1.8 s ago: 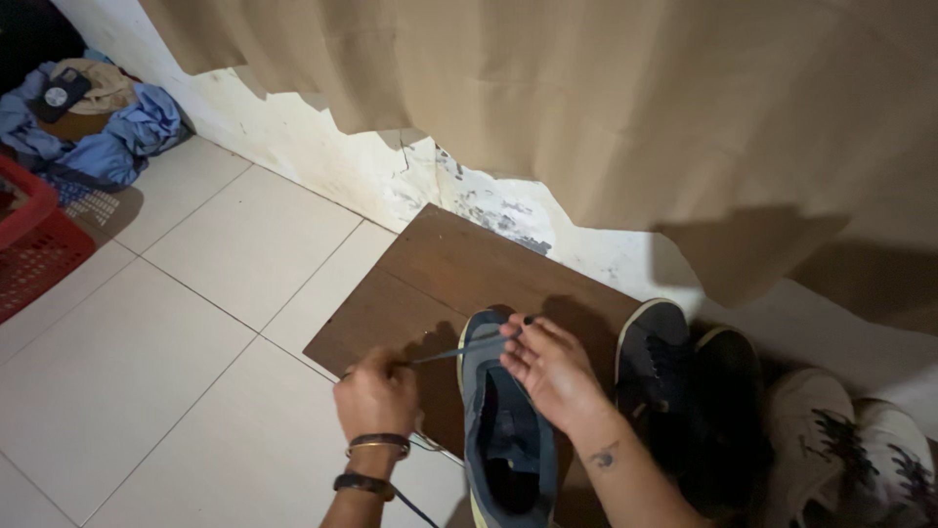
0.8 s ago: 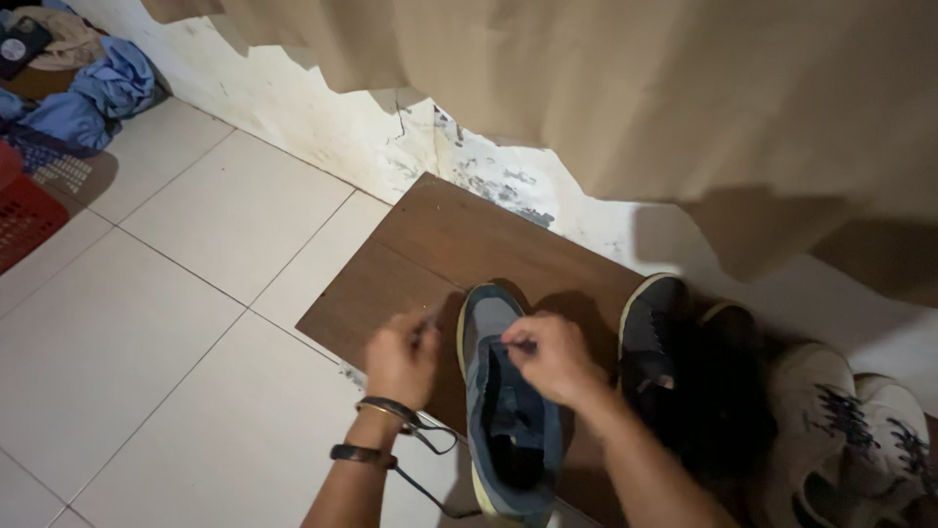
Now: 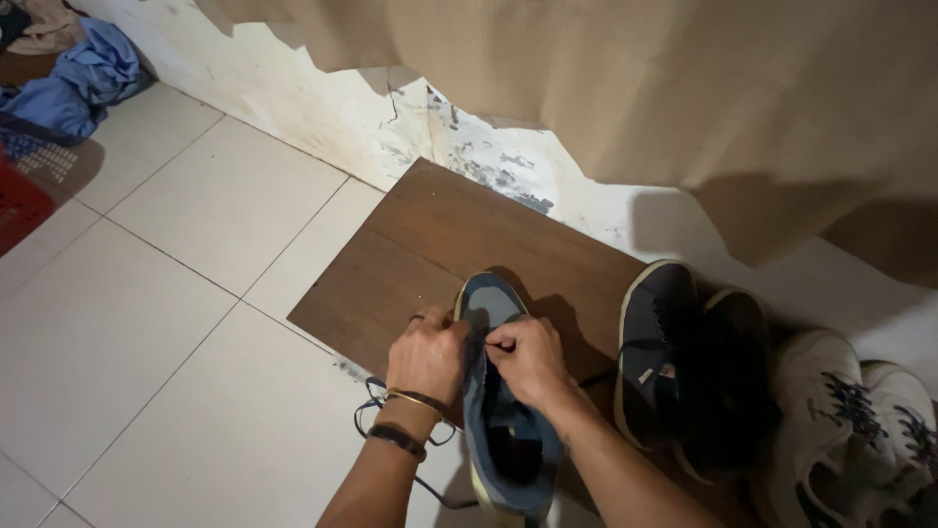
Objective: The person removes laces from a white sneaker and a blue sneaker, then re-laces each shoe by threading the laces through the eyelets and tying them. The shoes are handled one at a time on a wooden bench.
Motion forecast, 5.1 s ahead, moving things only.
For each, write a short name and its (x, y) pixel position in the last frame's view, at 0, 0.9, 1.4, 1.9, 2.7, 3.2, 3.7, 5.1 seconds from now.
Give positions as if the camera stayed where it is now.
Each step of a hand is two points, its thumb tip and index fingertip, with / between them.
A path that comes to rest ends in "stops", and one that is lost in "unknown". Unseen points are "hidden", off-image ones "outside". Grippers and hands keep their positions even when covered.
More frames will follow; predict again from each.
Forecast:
dark blue shoelace: (371, 411) (376, 409) (374, 406) (377, 406) (381, 405) (376, 404) (372, 405) (437, 395)
left hand: (457, 340)/(466, 331) (485, 347)/(477, 335) (473, 352)/(467, 322) (504, 329)/(513, 314) (496, 342)/(496, 332) (502, 342)/(502, 336) (500, 342)/(502, 331) (454, 357)/(452, 349)
right hand: (487, 347)/(490, 338) (495, 351)/(491, 341) (540, 321)/(538, 324) (525, 325)/(524, 330) (523, 347)/(523, 329) (527, 343)/(521, 331) (519, 334)/(515, 333) (537, 286)/(527, 283)

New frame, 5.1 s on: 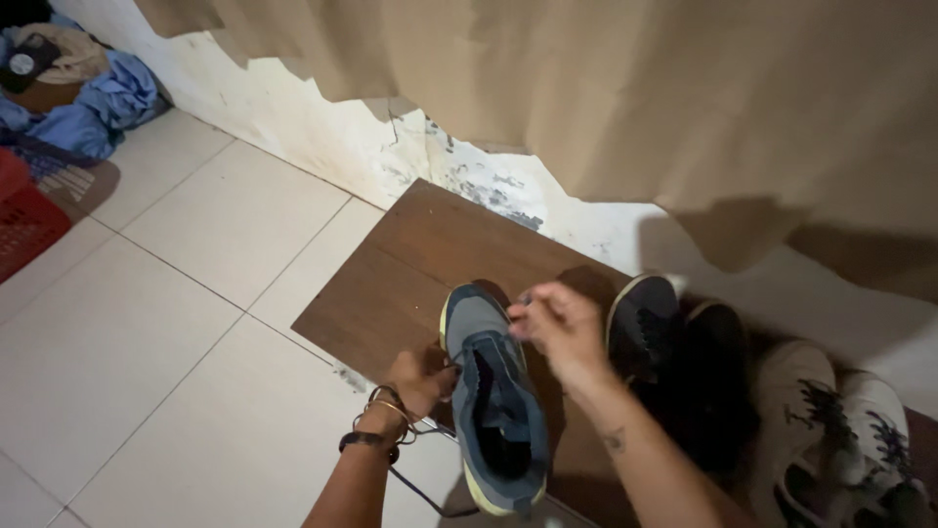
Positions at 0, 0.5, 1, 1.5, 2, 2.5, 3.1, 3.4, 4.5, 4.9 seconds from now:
dark blue shoelace: (437, 403) (457, 322) (461, 305) (458, 305) (466, 325) (457, 314) (447, 300) (481, 300) (514, 327) (510, 300)
left hand: (453, 368)/(452, 361) (435, 314)/(437, 328) (456, 310)/(454, 318) (443, 311)/(444, 320) (353, 335)/(349, 353) (388, 322)/(394, 338) (355, 300)/(372, 291) (450, 298)/(460, 280) (428, 259)/(440, 251) (485, 285)/(489, 262)
right hand: (531, 302)/(522, 298) (485, 310)/(480, 318) (469, 292)/(461, 299) (480, 300)/(471, 307) (586, 272)/(578, 271) (532, 285)/(525, 297) (539, 288)/(528, 281) (501, 283)/(500, 280) (537, 287)/(519, 285) (505, 298)/(513, 316)

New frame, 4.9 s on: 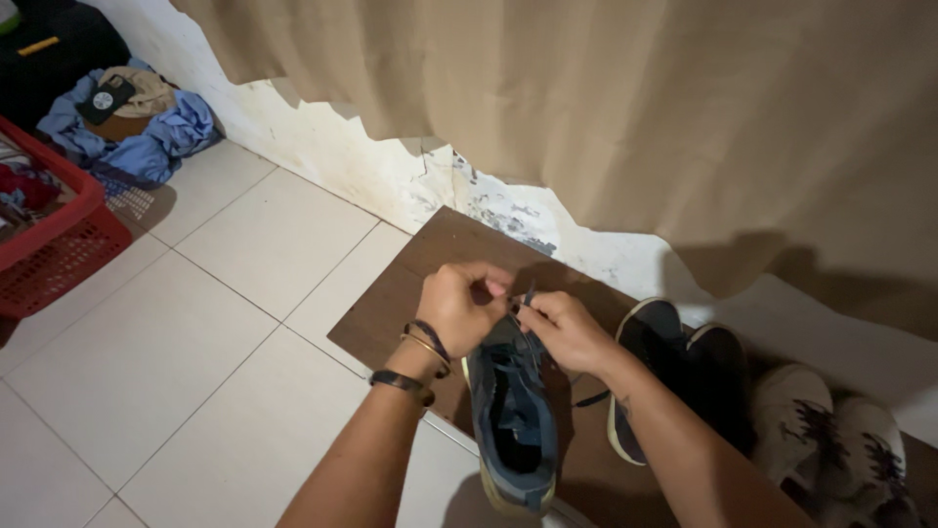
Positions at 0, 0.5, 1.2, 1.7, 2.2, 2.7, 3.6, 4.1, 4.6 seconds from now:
dark blue shoelace: (525, 315) (521, 315) (526, 284) (506, 189) (485, 190) (460, 192) (391, 204) (446, 179) (516, 148)
left hand: (504, 301)/(507, 282) (514, 298)/(522, 282) (531, 232)/(540, 227) (437, 44)/(447, 42) unknown
right hand: (521, 314)/(527, 330) (518, 318)/(527, 328) (537, 386)/(550, 372) (539, 400)/(553, 378) (538, 365)/(534, 356) (515, 338)/(514, 337) (530, 407)/(521, 391) (525, 350)/(525, 346) (545, 328)/(541, 329)

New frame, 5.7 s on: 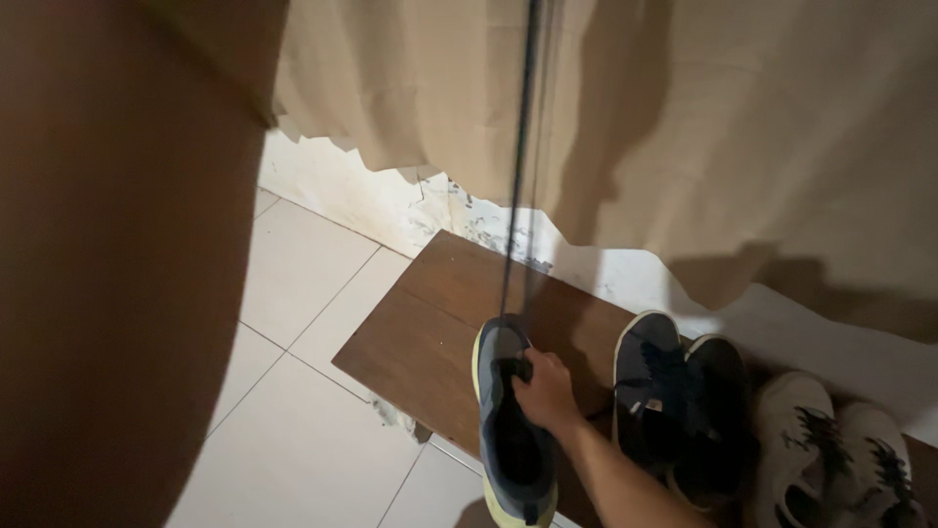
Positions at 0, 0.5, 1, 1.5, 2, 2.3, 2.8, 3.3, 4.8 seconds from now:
dark blue shoelace: (520, 161) (473, 371) (460, 383) (502, 356) (483, 368) (492, 376) (489, 377) stops
left hand: (463, 9)/(487, 28) (502, 265)/(512, 277) (504, 305)/(514, 297) (426, 263)/(443, 260) (460, 333)/(458, 324) (499, 403)/(481, 387) (472, 389)/(479, 381) (476, 379)/(481, 379) (457, 366)/(456, 366)
right hand: (514, 376)/(523, 353) (519, 342)/(520, 330) (511, 321)/(503, 306) (609, 276)/(599, 269) (526, 342)/(524, 336) (514, 377)/(513, 366) (501, 380)/(500, 373) (498, 380)/(497, 374) (507, 386)/(503, 371)

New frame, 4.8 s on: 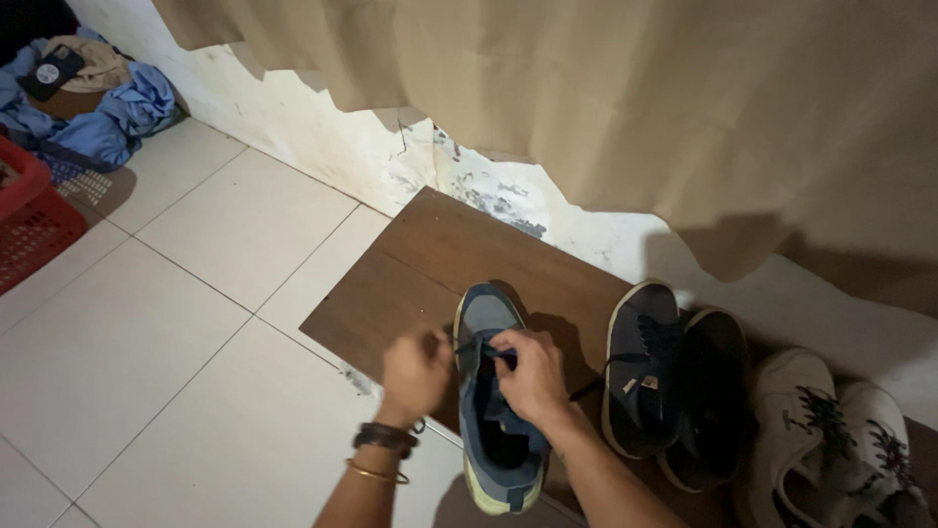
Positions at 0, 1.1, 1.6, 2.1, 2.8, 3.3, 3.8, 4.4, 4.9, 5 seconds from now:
dark blue shoelace: (472, 348) (450, 367) (458, 359) (482, 342) (395, 398) (397, 397) (491, 346) (489, 344) (478, 352) (479, 348)
left hand: (444, 339)/(443, 339) (380, 378)/(375, 378) (309, 320)/(311, 306) (466, 345)/(467, 333) (488, 356)/(490, 354) (490, 357)/(485, 357) (443, 344)/(444, 334) (444, 358)/(442, 349) stops
right hand: (498, 360)/(494, 344) (498, 384)/(512, 342) (509, 363)/(510, 344) (521, 356)/(513, 348) (515, 353)/(506, 351) (511, 353)/(509, 350) (544, 322)/(537, 322) (712, 248)/(706, 247) (515, 358)/(517, 343) (516, 350)/(520, 346)

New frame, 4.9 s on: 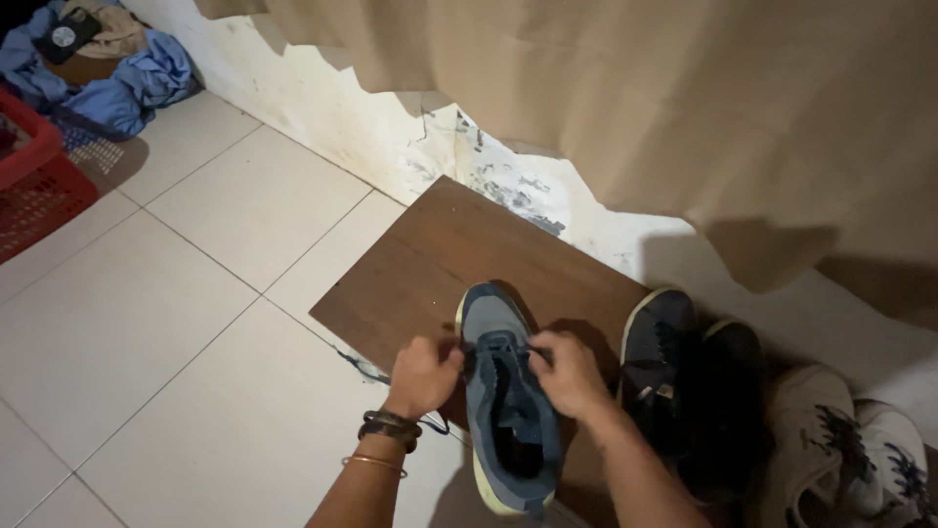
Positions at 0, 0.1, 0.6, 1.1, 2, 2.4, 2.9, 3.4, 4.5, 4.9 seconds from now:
dark blue shoelace: (498, 346) (498, 342) (518, 338) (517, 340) (484, 348) (478, 347) (464, 336) (476, 338) (434, 339) (453, 367)
left hand: (463, 348)/(460, 337) (462, 348)/(457, 344) (453, 341)/(456, 346) (449, 339)/(445, 327) (465, 363)/(458, 358) (451, 355)/(454, 352) (400, 322)/(401, 340) (467, 348)/(464, 327) (280, 316)/(275, 299) (371, 345)/(349, 326)
right hand: (535, 355)/(537, 340) (536, 347)/(540, 344) (629, 284)/(616, 287) (682, 281)/(671, 279) (512, 355)/(516, 332) (500, 361)/(500, 348) (509, 346)/(510, 337) (510, 347)/(509, 337) (511, 345)/(514, 338) (519, 346)/(519, 335)

